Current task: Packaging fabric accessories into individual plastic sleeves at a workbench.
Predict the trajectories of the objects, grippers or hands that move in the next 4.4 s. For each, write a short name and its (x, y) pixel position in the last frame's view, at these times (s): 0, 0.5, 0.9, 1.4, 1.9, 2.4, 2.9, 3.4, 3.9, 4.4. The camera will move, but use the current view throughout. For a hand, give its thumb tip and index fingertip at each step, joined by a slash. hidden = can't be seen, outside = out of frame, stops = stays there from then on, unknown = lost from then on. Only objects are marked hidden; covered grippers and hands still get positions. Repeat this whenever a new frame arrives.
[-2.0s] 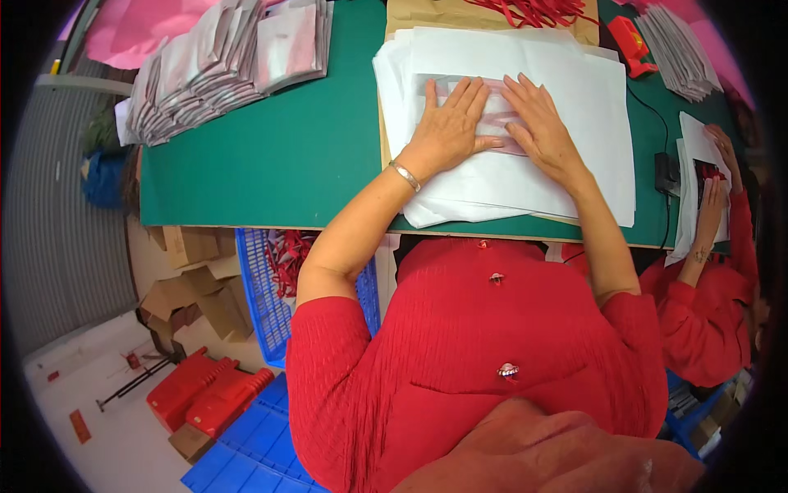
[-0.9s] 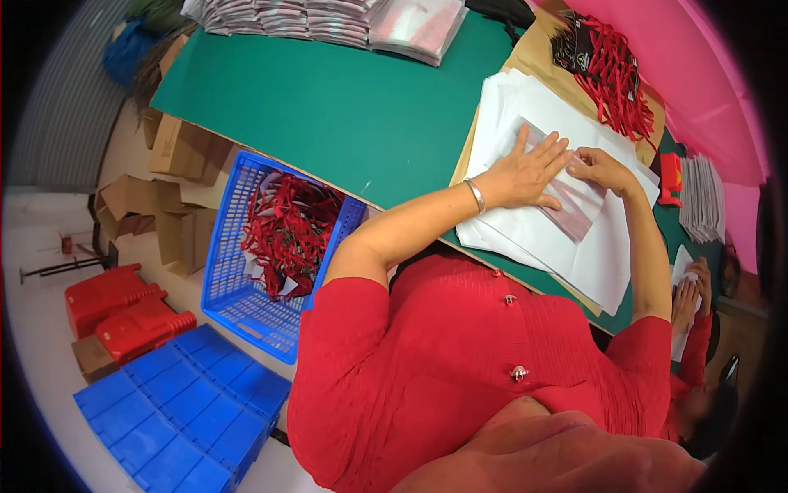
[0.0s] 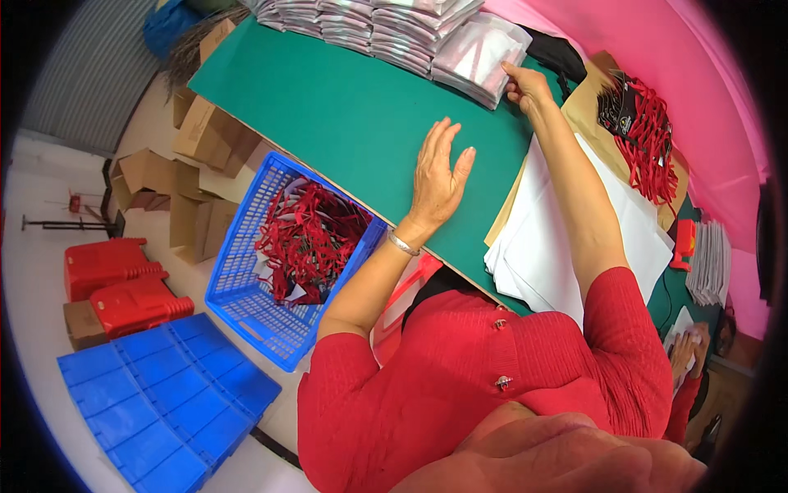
folded tissue-wrapped packet: (483, 52) (500, 56) stops
black card with red ribbons: hidden hidden (644, 130) (649, 138) (681, 142) (688, 200) (690, 218) (698, 234) (682, 274) (593, 245)
left hand: (476, 155)/(458, 126) (500, 87)/(494, 62) (594, 82)/(584, 84) (622, 106)/(613, 106) (692, 95)/(682, 85) (724, 117)/(713, 117) (718, 151)/(704, 147) (744, 164)/(728, 152) (757, 239)/(742, 216) (532, 187)/(522, 183)
right hand: (504, 65)/(504, 73) (528, 93)/(530, 95) (585, 200)/(580, 193) (576, 196)/(570, 193) (589, 192)/(586, 187) (705, 187)/(701, 169) (690, 202)/(694, 190) (663, 253)/(696, 228) (672, 227)/(699, 195) (580, 263)/(600, 199)

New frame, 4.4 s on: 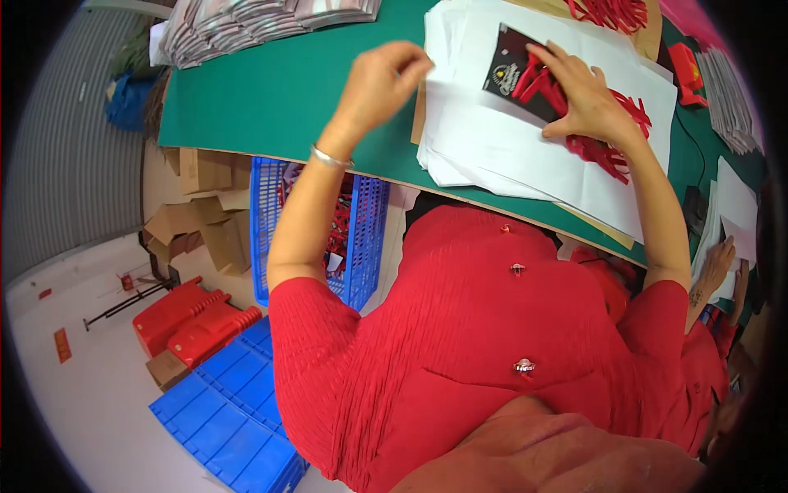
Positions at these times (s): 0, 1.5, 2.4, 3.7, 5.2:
left hand: (428, 68)/(421, 69) (455, 127)/(459, 116) (467, 116)/(472, 108) (461, 71)/(452, 72) (485, 84)/(484, 82)
right hand: (556, 126)/(536, 44) (530, 148)/(532, 147) (499, 138)/(508, 124) (631, 103)/(636, 83) (543, 104)/(552, 91)

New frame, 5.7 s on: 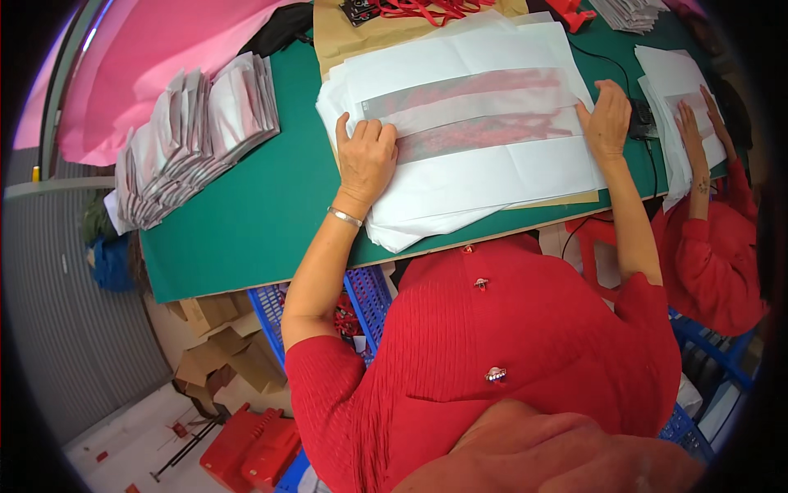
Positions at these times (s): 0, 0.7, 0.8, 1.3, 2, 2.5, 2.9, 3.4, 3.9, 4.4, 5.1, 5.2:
small piece of clear tape: hidden hidden hidden hidden hidden hidden (507, 48) (387, 134) (381, 144) stops
left hand: (386, 138)/(388, 138) (395, 140)/(393, 138) (397, 148)/(392, 145) (411, 169)/(386, 146) (411, 167)/(386, 144) (411, 163)/(389, 141) (395, 165)/(387, 145) (389, 155)/(379, 145) (389, 155)/(383, 146) (386, 154)/(384, 150) (382, 160)/(380, 152) (381, 160)/(379, 153)
right hand: (583, 92)/(589, 81) (446, 119)/(439, 81) (456, 122)/(451, 82) (601, 15)/(599, 16) (582, 2)/(580, 3) (582, 16)/(578, 17) (528, 41)/(509, 39) (421, 142)/(391, 131) (410, 158)/(386, 141) (411, 161)/(383, 141) (407, 118)/(389, 106) (394, 127)/(384, 126)

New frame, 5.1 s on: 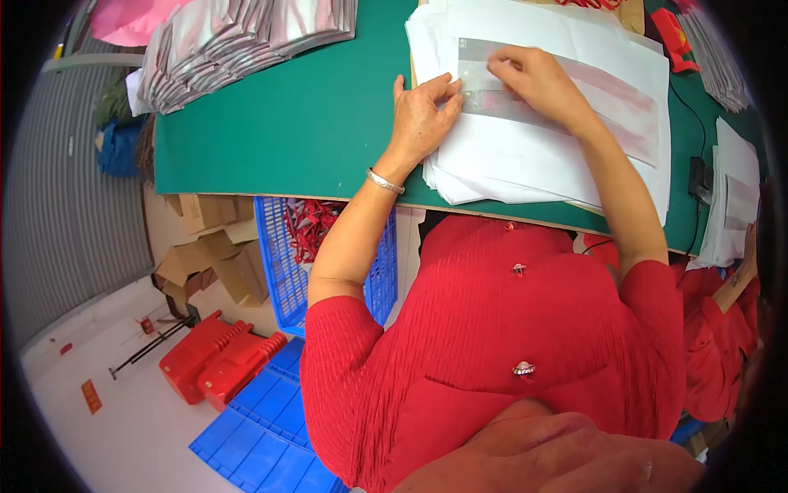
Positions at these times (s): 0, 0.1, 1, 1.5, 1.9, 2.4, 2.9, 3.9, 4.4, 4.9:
left hand: (460, 102)/(458, 94) (459, 103)/(457, 94) (462, 104)/(453, 92) (452, 104)/(438, 66) (449, 107)/(465, 85) (455, 103)/(463, 95) (462, 91)/(464, 85) (469, 129)/(462, 110) (468, 134)/(467, 120) (448, 119)/(445, 110)
right hand: (505, 72)/(489, 53) (489, 75)/(476, 70) (469, 79)/(477, 78) (482, 73)/(490, 74) (472, 79)/(480, 71) (551, 39)/(554, 47) (616, 169)/(605, 151) (485, 115)/(474, 88) (505, 98)/(487, 78) (489, 109)/(474, 89)

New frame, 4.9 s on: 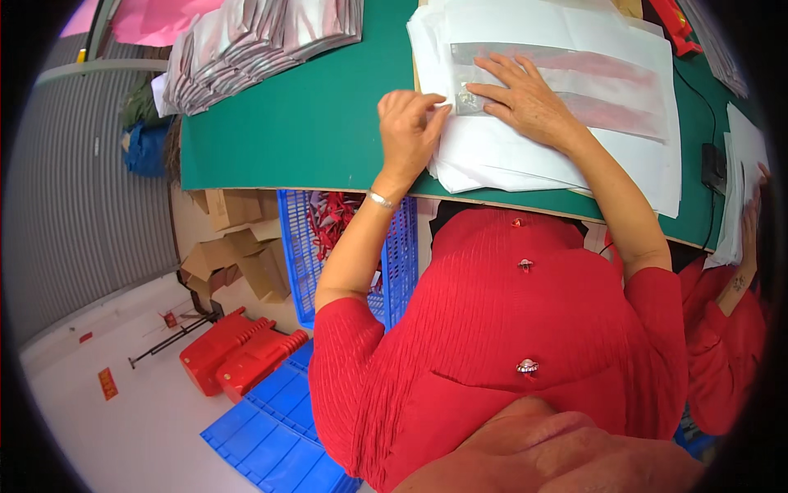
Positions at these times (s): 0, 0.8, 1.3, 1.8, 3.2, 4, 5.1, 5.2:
left hand: (451, 113)/(447, 104) (446, 90)/(466, 74) (450, 95)/(467, 76) (450, 91)/(465, 74) (450, 83)/(466, 77) (459, 93)/(472, 87) (443, 98)/(463, 91) (443, 98)/(464, 94)
right hand: (492, 103)/(477, 84) (680, 46)/(675, 41) (690, 38)/(686, 37) (697, 45)/(695, 43) (512, 99)/(488, 93) (518, 115)/(493, 104) (546, 141)/(531, 134) (556, 148)/(540, 141)

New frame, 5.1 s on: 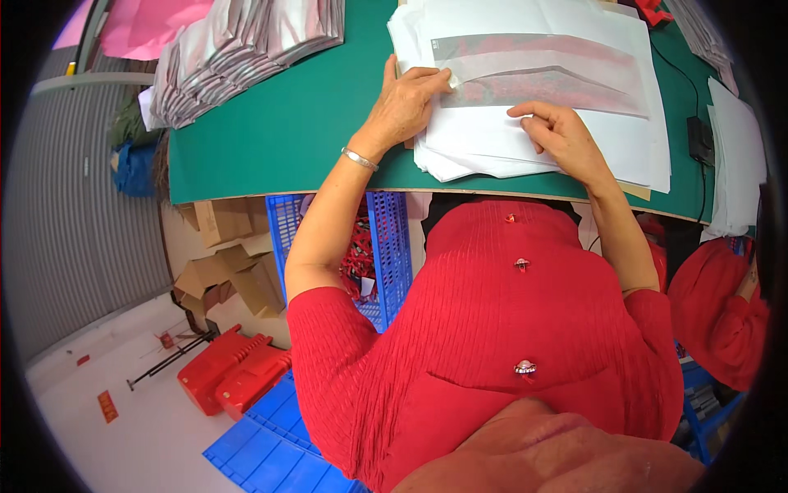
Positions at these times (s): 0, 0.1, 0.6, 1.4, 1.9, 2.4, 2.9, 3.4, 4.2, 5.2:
black card with red ribbons: (533, 73) (533, 73) (533, 73) (531, 79) (535, 71) (510, 76) (508, 74) (521, 76) (319, 6) (319, 18)
white tissue wrapping sheet: (539, 73) (539, 73) (539, 73) (541, 79) (548, 71) (510, 76) (508, 74) (521, 76) (318, 6) (319, 18)
left hand: (427, 93)/(446, 84) (426, 92)/(447, 87) (429, 73)/(439, 50) (560, 112)/(564, 81) (552, 111)/(550, 74) (541, 138)/(521, 93) (509, 100)/(478, 51) (513, 101)/(484, 49) (331, 64)/(306, 48) outside
right hand: (532, 126)/(516, 121) (542, 132)/(526, 127) (618, 145)/(599, 133) (612, 80)/(610, 86) (608, 59)/(610, 57) (514, 84)/(508, 60) (531, 73)/(521, 32) (540, 73)/(536, 39) outside/(327, 1) (333, 14)/(347, 19)

